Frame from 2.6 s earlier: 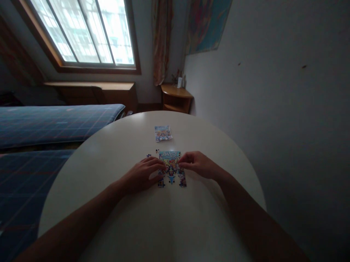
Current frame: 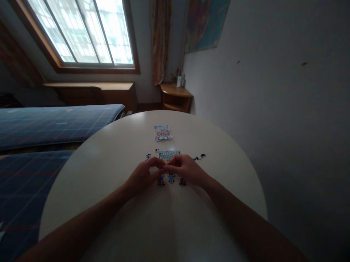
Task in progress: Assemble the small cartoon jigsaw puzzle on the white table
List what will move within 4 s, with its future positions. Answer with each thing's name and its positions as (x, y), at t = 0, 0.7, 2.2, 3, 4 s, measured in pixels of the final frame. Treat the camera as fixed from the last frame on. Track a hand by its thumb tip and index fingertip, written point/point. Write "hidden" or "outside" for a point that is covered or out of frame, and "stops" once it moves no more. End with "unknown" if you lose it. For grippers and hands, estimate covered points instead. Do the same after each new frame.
small jigsaw piece: (165, 168) (168, 177) (166, 177) hidden hidden
left hand: (166, 169)/(165, 168) (163, 179)/(166, 180) (155, 175)/(158, 176) (143, 158)/(145, 157) (148, 157)/(150, 152)
right hand: (164, 168)/(168, 168) (175, 180)/(173, 177) (172, 183)/(166, 179) (168, 185)/(162, 185) (209, 154)/(205, 150)

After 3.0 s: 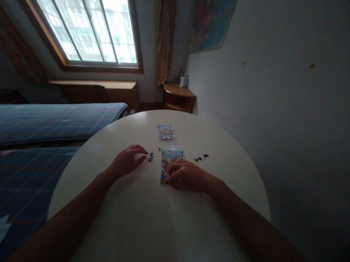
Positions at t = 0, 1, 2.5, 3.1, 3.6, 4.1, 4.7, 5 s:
blue and white jigsaw piece: (200, 158) (200, 158) (202, 157) (195, 154) (182, 172) (178, 177) (179, 175) hidden
left hand: (146, 156)/(148, 156) (151, 155)/(153, 151) (163, 175)/(170, 168) (165, 185)/(176, 176) (167, 188)/(175, 183) (167, 188)/(177, 184) (168, 187)/(175, 184) (170, 190)/(180, 179)
right hand: (170, 184)/(164, 184) (212, 154)/(207, 151) (203, 159)/(202, 158) (198, 158)/(193, 155) (183, 174)/(184, 173) (178, 180)/(179, 180) (180, 173)/(183, 174) (206, 157)/(204, 154)

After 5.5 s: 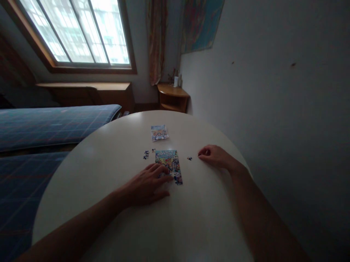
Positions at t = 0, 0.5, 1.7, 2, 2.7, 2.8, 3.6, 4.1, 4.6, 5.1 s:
dark jigsaw piece: (200, 154) (193, 154) (184, 155) (176, 166) (166, 173) (166, 173) (167, 177) (169, 183) stops
left hand: (168, 193)/(174, 180) (161, 179)/(168, 173) (158, 175)/(164, 170) (159, 175)/(164, 171) (165, 187)/(167, 178) (166, 184)/(167, 178) (164, 176)/(165, 179) (162, 180)/(165, 178) (162, 186)/(167, 185) (163, 187)/(168, 186)
right hand: (200, 157)/(199, 156) (195, 159)/(193, 157) (189, 159)/(183, 158) (178, 168)/(176, 168) (171, 176)/(167, 177) (171, 175)/(167, 176) (171, 179)/(169, 176) (176, 185)/(172, 183) (174, 184)/(172, 182) (172, 186)/(171, 183)

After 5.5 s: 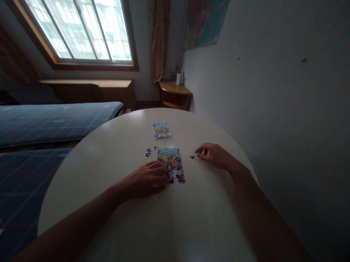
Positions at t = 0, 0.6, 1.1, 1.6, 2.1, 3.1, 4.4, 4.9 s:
small jigsaw piece: (192, 156) (192, 156) (193, 155) (190, 154) (184, 163) (174, 177) hidden hidden
left hand: (165, 185)/(170, 185) (164, 184)/(172, 183) (157, 168)/(164, 167) (158, 172)/(165, 169) (160, 174)/(166, 171) (163, 188)/(171, 184) (153, 158)/(156, 154) (151, 160)/(154, 155)
right hand: (198, 155)/(195, 155) (193, 158)/(191, 157) (193, 158)/(193, 156) (192, 159)/(191, 155) (185, 165)/(184, 163) (177, 183)/(174, 179) (180, 182)/(178, 181) (179, 183)/(177, 180)

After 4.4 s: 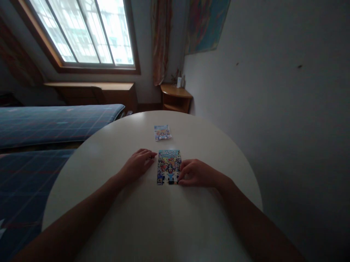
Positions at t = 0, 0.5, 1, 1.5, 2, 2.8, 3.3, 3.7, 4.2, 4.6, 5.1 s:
pale multicolored jigsaw piece: (156, 154) (154, 155) (156, 160) (160, 167) (166, 177) (165, 178) hidden hidden hidden hidden hidden
left hand: (153, 160)/(157, 156) (152, 161)/(155, 156) (152, 163)/(156, 161) (157, 168)/(158, 169) (164, 181)/(164, 181) (158, 175)/(161, 168) (157, 169)/(160, 164) (158, 181)/(163, 163) (147, 157)/(149, 151) (146, 157)/(148, 153) (146, 159)/(145, 158)
right hand: (180, 184)/(178, 183) (179, 184)/(178, 181) (178, 184)/(175, 177) (182, 177)/(174, 176) (177, 180)/(174, 179) (170, 188)/(165, 180) (166, 186)/(162, 182) (169, 188)/(167, 184) (171, 185)/(167, 178) (175, 180)/(171, 174) (175, 180)/(171, 174)

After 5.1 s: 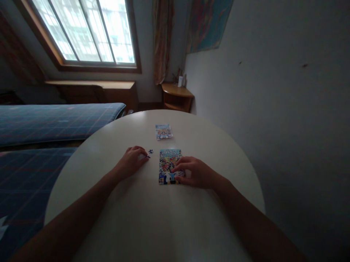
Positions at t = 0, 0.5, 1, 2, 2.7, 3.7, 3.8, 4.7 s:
dark patterned jigsaw piece: (148, 156) (158, 161) (166, 165) (178, 160) (179, 162) (177, 169) (177, 169) (180, 170)
left hand: (147, 158)/(147, 157) (157, 161)/(154, 162) (167, 167)/(165, 168) (165, 173)/(168, 169) (166, 182)/(172, 178) stops
right hand: (176, 180)/(172, 174) (174, 174)/(170, 170) (169, 172)/(166, 165) (181, 163)/(176, 160) (180, 163)/(178, 163) (180, 171)/(177, 171) (180, 171)/(177, 171) (182, 172)/(181, 172)

